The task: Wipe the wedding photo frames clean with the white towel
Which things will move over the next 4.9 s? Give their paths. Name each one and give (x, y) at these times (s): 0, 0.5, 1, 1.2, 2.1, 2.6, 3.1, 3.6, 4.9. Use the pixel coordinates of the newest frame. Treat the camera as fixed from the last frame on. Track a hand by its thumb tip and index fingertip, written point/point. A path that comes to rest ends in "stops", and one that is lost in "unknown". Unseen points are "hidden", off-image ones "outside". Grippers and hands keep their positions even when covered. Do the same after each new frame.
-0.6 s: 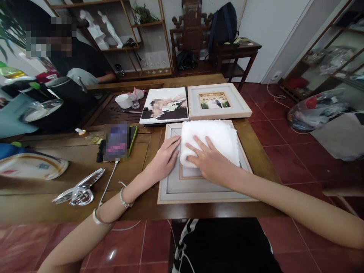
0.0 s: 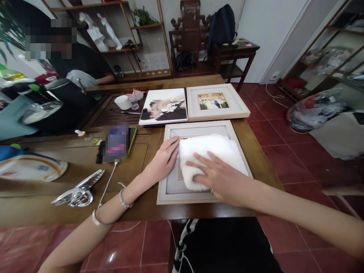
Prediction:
white towel: (210, 161) (209, 133) (198, 157) (200, 170) (193, 132) (225, 133) (241, 177) (234, 130) (226, 130)
left hand: (177, 150)/(183, 140) (177, 149)/(182, 138) (172, 146)/(177, 134) (173, 146)/(178, 133) (177, 151)/(184, 152) (179, 151)/(184, 144) stops
right hand: (212, 182)/(193, 181) (203, 147)/(188, 146) (190, 180)/(180, 180) (197, 196)/(185, 196) (197, 145)/(178, 144) (230, 146)/(209, 145) (257, 200)/(223, 198) (239, 142)/(221, 138) (223, 146)/(207, 138)

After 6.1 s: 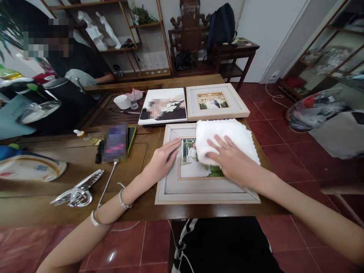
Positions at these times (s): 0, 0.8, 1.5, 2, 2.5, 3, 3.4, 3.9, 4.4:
white towel: (226, 143) (225, 127) (231, 190) (222, 127) (238, 193) (223, 130) (233, 183) (225, 138) (221, 171)
right hand: (224, 161)/(205, 154) (224, 146)/(206, 133) (241, 222)/(208, 213) (217, 144)/(200, 133) (255, 223)/(222, 225) (222, 148)/(202, 139) (238, 211)/(208, 206) (227, 156)/(203, 144) (222, 197)/(198, 189)

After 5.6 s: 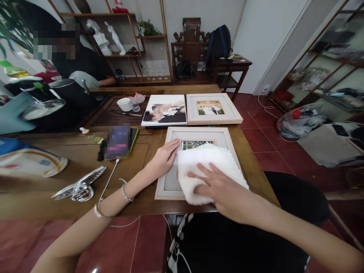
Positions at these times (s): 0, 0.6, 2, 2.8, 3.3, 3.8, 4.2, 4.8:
white towel: (209, 174) (213, 134) (210, 133) (207, 143) (202, 141) (208, 174) (210, 129) (203, 173)
left hand: (177, 151)/(183, 143) (177, 151)/(183, 144) (178, 150)/(183, 143) (178, 151)/(183, 145) (177, 150)/(182, 142) (177, 151)/(183, 142) (179, 150)/(179, 136) (179, 149)/(180, 134)
right hand: (220, 194)/(192, 192) (216, 149)/(196, 143) (207, 149)/(191, 142) (205, 157)/(188, 149) (195, 156)/(182, 151) (216, 195)/(192, 194) (206, 143)/(189, 132) (197, 196)/(184, 195)

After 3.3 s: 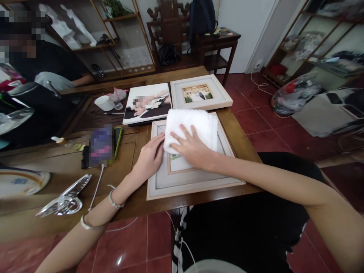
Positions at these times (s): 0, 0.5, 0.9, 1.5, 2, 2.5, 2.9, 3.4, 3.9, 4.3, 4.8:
white towel: (191, 131) (199, 165) (197, 117) (194, 165) (200, 117) (187, 124) (230, 111) (210, 126) (221, 159) (210, 117) (217, 146)
left hand: (164, 145)/(169, 136) (165, 146)/(170, 135) (166, 144)/(165, 129) (165, 144)/(165, 127) (170, 147)/(173, 138) (169, 148)/(174, 140) (170, 148)/(173, 139) stops
right hand: (185, 148)/(171, 145) (209, 186)/(184, 188) (195, 133)/(176, 124) (190, 189)/(177, 190) (216, 135)/(193, 130) (188, 136)/(173, 136) (224, 122)/(208, 120) (206, 138)/(193, 134) (222, 184)/(200, 176) (205, 133)/(191, 124) (211, 169)/(199, 164)

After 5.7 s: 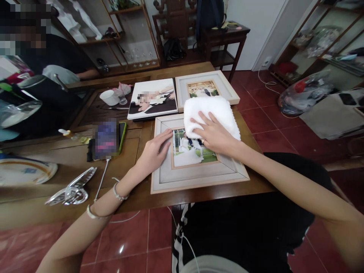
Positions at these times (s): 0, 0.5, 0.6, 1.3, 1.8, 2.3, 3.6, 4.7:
white towel: (210, 118) (216, 167) (212, 158) (207, 127) (209, 162) (210, 114) (206, 139) (201, 142)
right hand: (204, 137)/(191, 132) (216, 198)/(196, 196) (211, 184)/(191, 179) (201, 146)/(187, 141) (206, 186)/(187, 182) (210, 130)/(189, 129) (205, 157)/(184, 153) (195, 162)/(181, 160)

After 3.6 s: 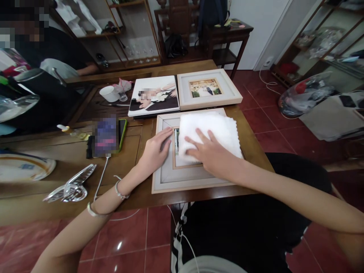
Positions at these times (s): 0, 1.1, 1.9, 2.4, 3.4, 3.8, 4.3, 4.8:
white towel: (209, 138) (204, 141) (216, 128) (199, 134) (190, 122) (192, 152) (235, 154) (218, 91)
left hand: (172, 140)/(176, 132) (169, 140)/(174, 129) (172, 140)/(174, 129) (168, 139)/(170, 122) (168, 136)/(161, 115) (167, 137)/(169, 119) (175, 140)/(178, 132) (175, 141)/(179, 134)
right hand: (207, 156)/(186, 152) (197, 160)/(182, 159) (218, 143)/(196, 139) (198, 149)/(181, 150) (188, 138)/(173, 137) (184, 172)/(176, 174) (240, 176)/(218, 181) (228, 122)/(209, 120)

